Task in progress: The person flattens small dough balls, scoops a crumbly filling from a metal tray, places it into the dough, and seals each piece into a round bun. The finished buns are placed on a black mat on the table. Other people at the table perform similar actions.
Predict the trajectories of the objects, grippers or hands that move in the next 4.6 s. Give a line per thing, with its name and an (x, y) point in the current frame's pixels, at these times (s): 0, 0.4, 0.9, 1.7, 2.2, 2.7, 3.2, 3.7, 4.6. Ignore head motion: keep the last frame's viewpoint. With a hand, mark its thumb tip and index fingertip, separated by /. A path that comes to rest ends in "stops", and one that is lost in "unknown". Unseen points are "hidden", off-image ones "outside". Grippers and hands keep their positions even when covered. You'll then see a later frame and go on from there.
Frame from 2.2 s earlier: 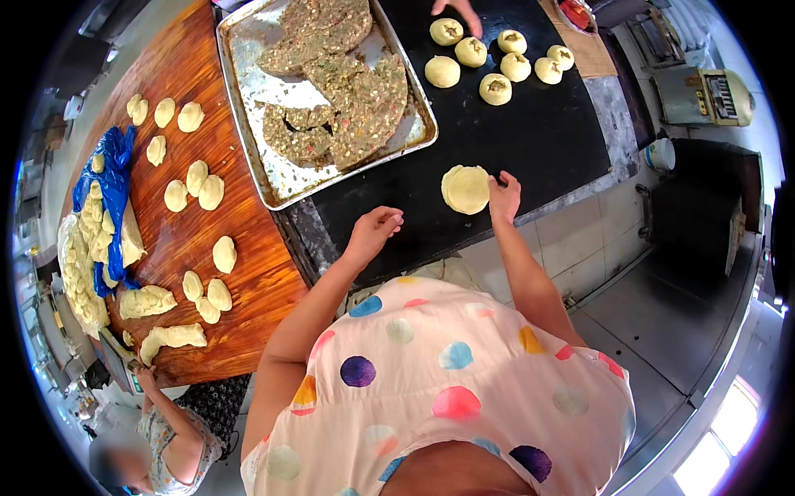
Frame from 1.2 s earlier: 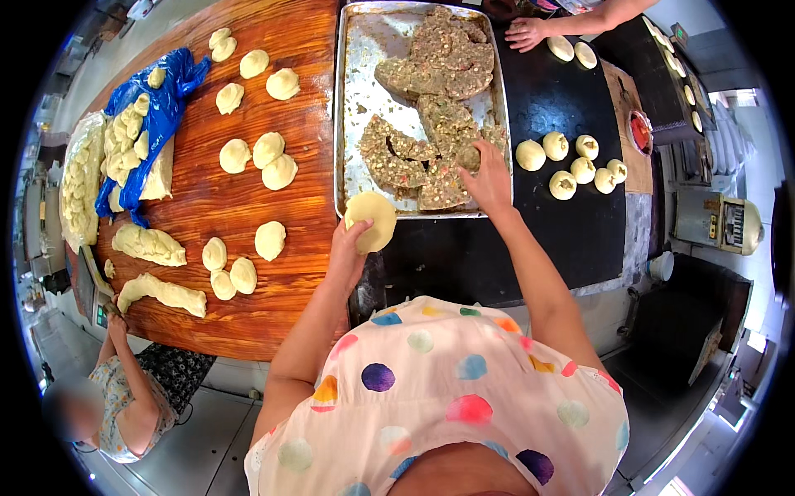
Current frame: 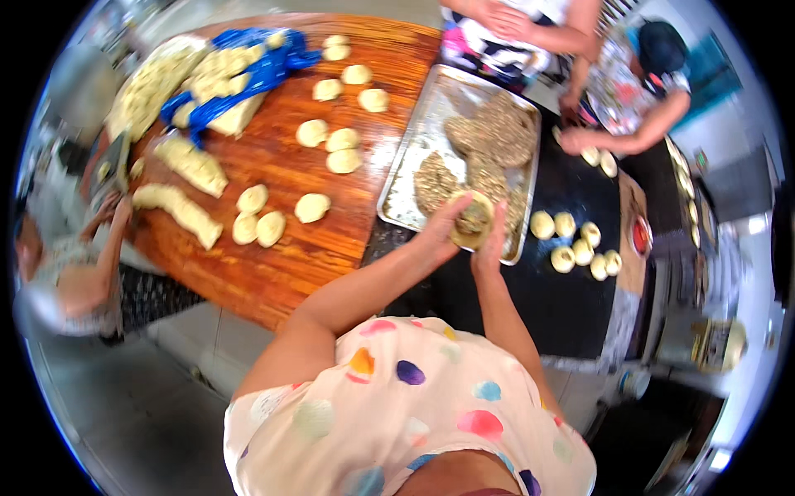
pale yellow dough piece: (470, 219) (472, 225) (484, 218) (471, 229) (463, 230) (472, 231) (489, 227) (498, 251) (501, 236)
portion of crumbly brown filling: (471, 219) (473, 224) (487, 220) (473, 224) (464, 227) (478, 233) (495, 228) (500, 249) hidden
left hand: (468, 196)/(480, 196) (466, 199)/(476, 203) (482, 183)/(500, 204) (476, 179)/(489, 199) (464, 198)/(477, 208) (474, 210)/(488, 214) (492, 204)/(506, 208) (506, 244)/(513, 229) (471, 172)/(515, 196)
right hand: (503, 204)/(481, 193) (499, 202)/(484, 188) (514, 199)/(488, 193) (491, 204)/(474, 194) (498, 208)/(470, 194) (509, 218)/(480, 210) (460, 238)/(514, 194) (481, 252)/(504, 219) (494, 224)/(502, 218)

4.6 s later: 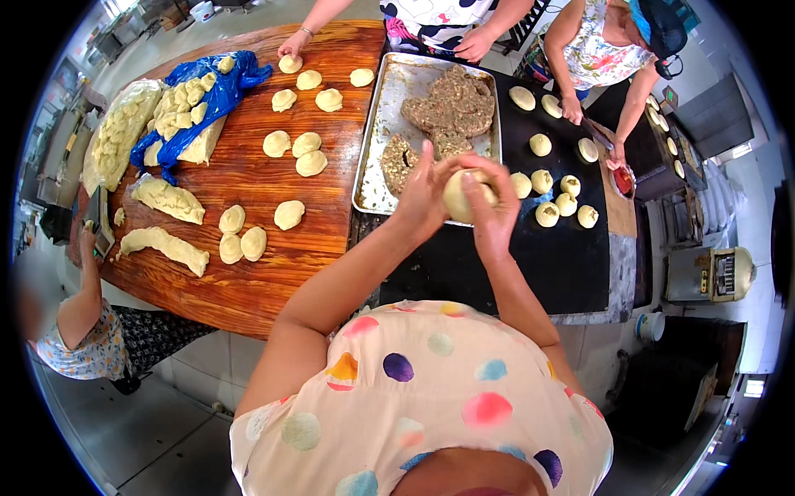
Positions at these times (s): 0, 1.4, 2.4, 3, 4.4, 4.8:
pale yellow dough piece: (467, 196) (470, 222) (505, 231) (531, 160) stops
pale yellow dough piece: (288, 215) (288, 215) (288, 215) (288, 215) (499, 281) (498, 283)
left hand: (423, 142)/(474, 155) (462, 167)/(492, 183) (492, 196)/(504, 202) (443, 207)/(448, 215) (449, 275)/(451, 271) (450, 265)/(452, 266)
right hand: (456, 185)/(463, 177) (487, 199)/(465, 191) (510, 207)/(511, 203) (538, 161)/(537, 155) (504, 277)/(512, 275) (492, 253)/(510, 242)

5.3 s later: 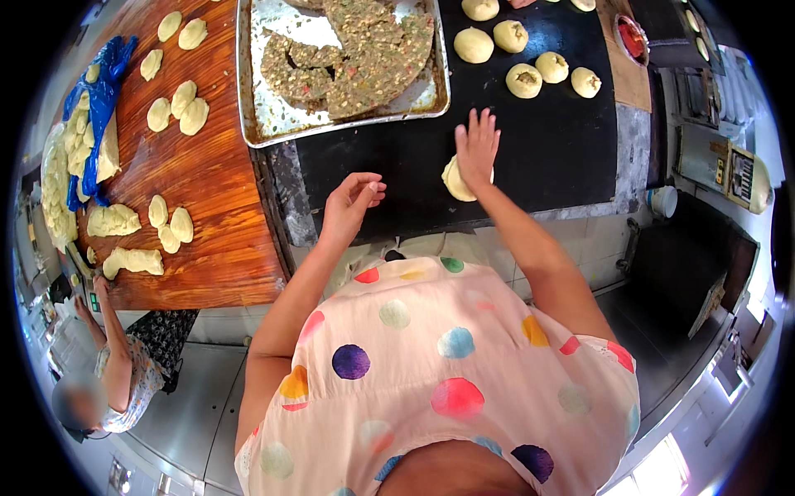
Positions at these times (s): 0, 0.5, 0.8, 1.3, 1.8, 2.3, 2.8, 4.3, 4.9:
pale yellow dough piece: (462, 179) (476, 170) (460, 172) (463, 171) (345, 171) (268, 197) (252, 192) (363, 92) (346, 100)
portion of crumbly brown filling: hidden hidden hidden hidden hidden hidden (301, 38) (356, 92) (330, 97)
left hand: (373, 183)/(377, 179) (363, 185)/(368, 180) (384, 195)/(390, 193) (404, 185)/(410, 185) (323, 165)/(340, 158) (241, 207)/(253, 189) (227, 195)/(244, 173) (334, 71)/(351, 62) (312, 61)/(353, 66)
right hand: (451, 131)/(471, 110) (426, 153)/(445, 125) (465, 152)/(485, 130) (479, 169)/(484, 169) (353, 166)/(356, 153) (275, 45)/(303, 33) (280, 36)/(298, 32) (396, 48)/(364, 49) (339, 63)/(328, 67)

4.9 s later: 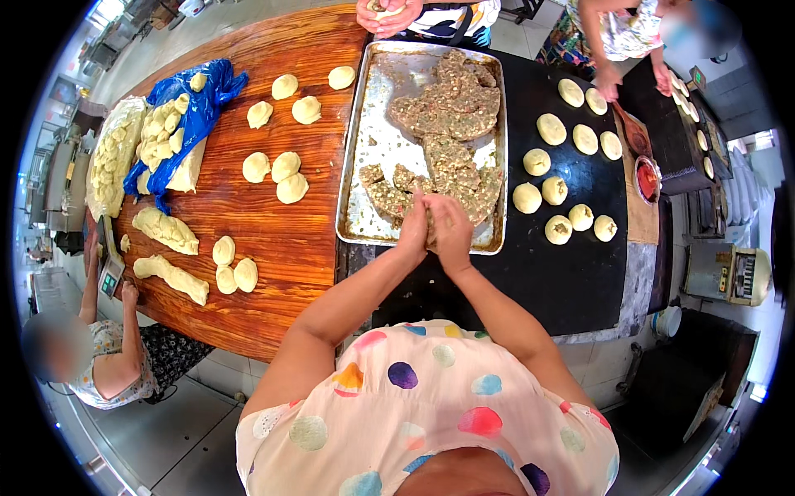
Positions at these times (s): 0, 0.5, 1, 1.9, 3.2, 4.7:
pale yellow dough piece: (431, 226) (422, 232) (435, 240) (438, 240) (479, 297) (571, 316)
portion of crumbly brown filling: (432, 225) (418, 225) (430, 232) (435, 224) (467, 273) (559, 292)
left hand: (417, 188)/(441, 199) (404, 191)/(424, 191) (385, 198)/(419, 199) (417, 210)/(432, 205) (481, 274)/(474, 239) (566, 265)/(560, 244)
right hand: (445, 202)/(433, 200) (440, 204)/(425, 192) (450, 216)/(432, 203) (449, 215)/(440, 204) (452, 298)/(477, 243) (557, 290)/(575, 255)

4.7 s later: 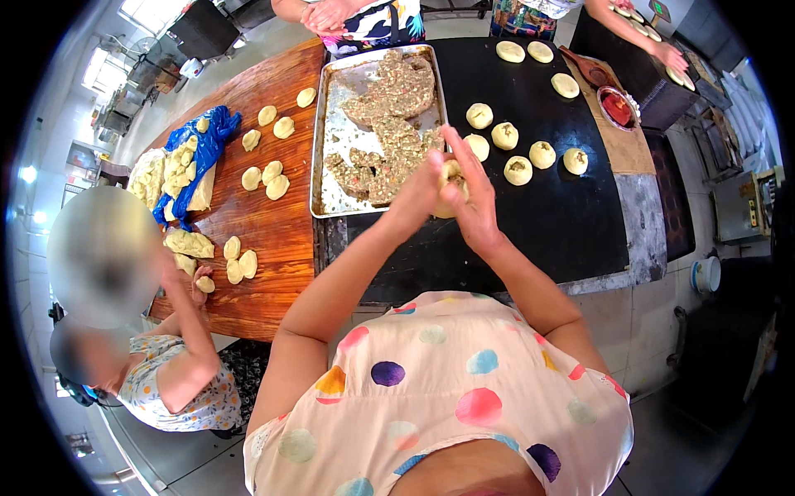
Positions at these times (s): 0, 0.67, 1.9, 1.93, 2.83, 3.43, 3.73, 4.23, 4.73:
pale yellow dough piece: (451, 188) (443, 203) (449, 210) (448, 209) (570, 117) (541, 124) stops
pale yellow dough piece: (277, 187) (277, 187) (277, 187) (277, 187) (277, 187) (277, 187) (277, 187) (276, 193) (390, 249)
left hand: (431, 145)/(460, 149) (407, 158)/(446, 158) (423, 158)/(462, 167) (425, 160)/(460, 166) (311, 240)/(319, 239) (254, 270)/(257, 273) (250, 277)/(255, 277) (258, 223)/(264, 222) (310, 256)/(316, 253)
right hand: (440, 175)/(447, 138) (430, 182)/(443, 177) (438, 201)/(435, 187) (442, 197)/(438, 188) (575, 110)/(580, 105) (479, 161)/(476, 159) (340, 193)/(340, 187) (283, 188)/(293, 187) (410, 253)/(415, 241)

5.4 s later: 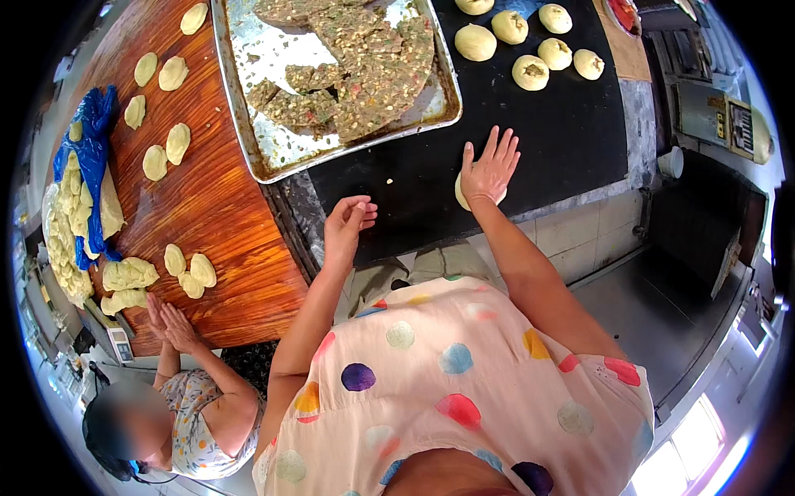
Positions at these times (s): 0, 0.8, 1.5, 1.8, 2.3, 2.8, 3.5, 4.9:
pale yellow dough piece: (478, 188) (491, 188) (479, 179) (468, 199) (386, 170) (321, 224) (276, 266) (347, 128)
portion of crumbly brown filling: hidden hidden hidden hidden hidden hidden (290, 100) (357, 115)
left hand: (362, 203)/(369, 199) (362, 231)/(369, 227) (341, 229)/(350, 226) (332, 229)/(342, 224) (316, 234)/(325, 228) (322, 185)/(346, 174) (277, 246)/(292, 230) (326, 95)/(342, 80)
right hand: (470, 145)/(499, 128) (446, 152)/(469, 127) (491, 167)/(502, 166) (466, 198)/(480, 189) (398, 158)/(410, 155) (353, 227)/(349, 204) (276, 99)/(280, 86) (366, 71)/(352, 50)

